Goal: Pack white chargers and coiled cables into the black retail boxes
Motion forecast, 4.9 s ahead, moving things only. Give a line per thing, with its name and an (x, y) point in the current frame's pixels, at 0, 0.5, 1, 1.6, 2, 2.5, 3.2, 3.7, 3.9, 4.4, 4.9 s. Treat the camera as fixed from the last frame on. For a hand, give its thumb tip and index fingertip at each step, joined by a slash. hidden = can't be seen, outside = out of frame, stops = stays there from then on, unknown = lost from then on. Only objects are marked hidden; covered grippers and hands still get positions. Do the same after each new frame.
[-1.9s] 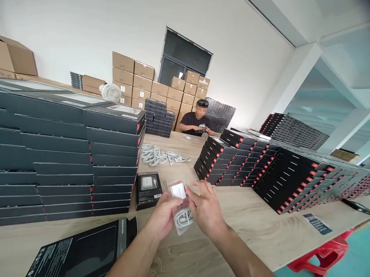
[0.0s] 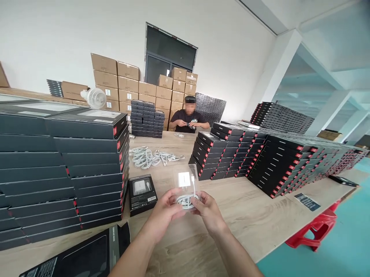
clear plastic tray with white charger: (186, 189) (187, 201) (189, 200) (190, 199) (196, 194) (200, 180) (205, 182) (194, 173) (189, 183) (185, 178) hidden
coiled white cable: (187, 201) (186, 213) (185, 210) (185, 208) (189, 201) (186, 184) (194, 193) hidden hidden hidden hidden
black retail box with window: (80, 256) (80, 256) (84, 270) outside (131, 256) (157, 212) (173, 207) (184, 201) (183, 212) (183, 194) (178, 220)
left hand: (184, 203)/(181, 188) (183, 214)/(184, 196) unknown
right hand: (190, 197)/(190, 197) (200, 183)/(197, 173) (198, 186)/(198, 181) (202, 190)/(202, 184) (209, 190)/(212, 185) (217, 183)/(218, 179) (222, 187)/(223, 176) (209, 186)/(206, 167) (201, 195)/(194, 178) (193, 187)/(187, 178) (198, 186)/(196, 186)

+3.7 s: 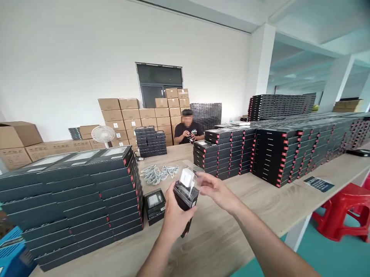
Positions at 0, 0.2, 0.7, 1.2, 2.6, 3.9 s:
clear plastic tray with white charger: (187, 182) (185, 191) (183, 188) hidden hidden hidden
black retail box with window: (184, 206) (185, 215) (183, 201) (181, 221) (182, 224) (154, 206)
left hand: (192, 208)/(175, 184) (193, 213)/(176, 188) (191, 214)/(170, 190) (177, 213)/(166, 194) (171, 209)/(176, 208) outside/(169, 264)
right hand: (199, 190)/(196, 176) (195, 198)/(189, 186) (189, 194)/(184, 187) (193, 192)/(193, 192) (193, 208)/(188, 208) (158, 203)/(156, 202)

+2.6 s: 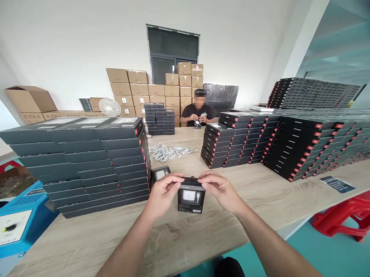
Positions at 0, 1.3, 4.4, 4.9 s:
black retail box with window: (191, 196) (161, 176) stops
left hand: (181, 181)/(185, 181) (168, 241)/(174, 225) unknown
right hand: (203, 183)/(198, 182) (165, 175)/(163, 173) unknown

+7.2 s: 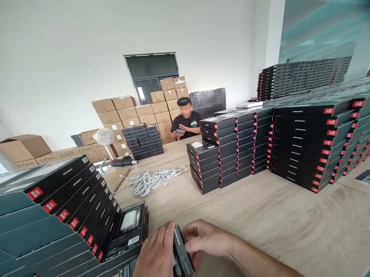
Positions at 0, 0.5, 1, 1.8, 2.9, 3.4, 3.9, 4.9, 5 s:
black retail box with window: (165, 260) (163, 255) (164, 258) (164, 260) outside stops
clear plastic tray with white charger: hidden hidden hidden hidden (184, 241) (189, 249) (192, 254) stops
coiled white cable: hidden hidden hidden hidden hidden (163, 181) (165, 199) (166, 223) (165, 225)
left hand: (177, 266)/(177, 225) (169, 254)/(178, 217) (178, 254)/(181, 219) (180, 265)/(178, 214) (180, 274)/(183, 233) (175, 274)/(182, 255) (159, 226)/(158, 217) (151, 223)/(159, 242) (152, 224)/(158, 243)
right hand: (188, 252)/(179, 250) (185, 242)/(182, 241) (180, 247)/(175, 242) (189, 229)/(182, 222) (193, 213)/(192, 217) (169, 184)/(165, 181) (164, 182)/(170, 185) (178, 211)/(174, 213) (177, 217)/(176, 224)

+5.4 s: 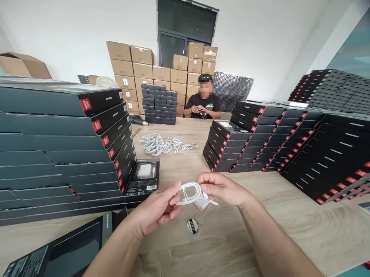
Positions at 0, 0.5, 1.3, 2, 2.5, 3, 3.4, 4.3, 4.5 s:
coiled white cable: (188, 193) (194, 197) (190, 186) (185, 180) (179, 180) (180, 182) (182, 181) (182, 185) (181, 188)
left hand: (180, 180)/(173, 203) (186, 181)/(177, 205) (183, 177)/(187, 194) (177, 172)/(188, 186) (184, 178)/(184, 185) (180, 179)/(181, 189) (182, 178)/(183, 186) (182, 183)/(182, 191) (182, 185)/(182, 194)
right hand: (201, 187)/(200, 193) (200, 182)/(197, 186) (194, 182)/(197, 182) (191, 185)/(186, 183) (191, 175)/(189, 187) (192, 176)/(191, 188) (193, 185)/(192, 195) (187, 183)/(180, 174) (186, 188)/(177, 191)

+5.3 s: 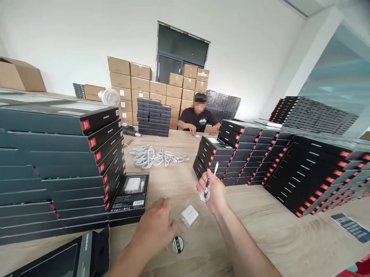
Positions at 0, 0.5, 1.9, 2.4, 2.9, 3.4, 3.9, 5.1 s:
clear plastic tray with white charger: (185, 226) (176, 200) (172, 188) (173, 189) (163, 184) (168, 184) (169, 183) (169, 188)
coiled white cable: (205, 192) (201, 184) (178, 203) (176, 205) (172, 198) (174, 201) (178, 198) (177, 203)
left hand: (171, 219)/(174, 210) (168, 202)/(168, 195) (176, 194)/(169, 190) (176, 200)/(174, 184) (171, 198)/(169, 181) (173, 200)/(169, 180) (174, 190)/(169, 181) (178, 211)/(177, 184)
right hand: (209, 167)/(206, 180) (207, 171)/(202, 171) (182, 195)/(180, 180) (180, 194)/(177, 182) (187, 184)/(184, 187) (185, 183)/(185, 185) (188, 184)/(185, 184) (178, 202)/(179, 188)

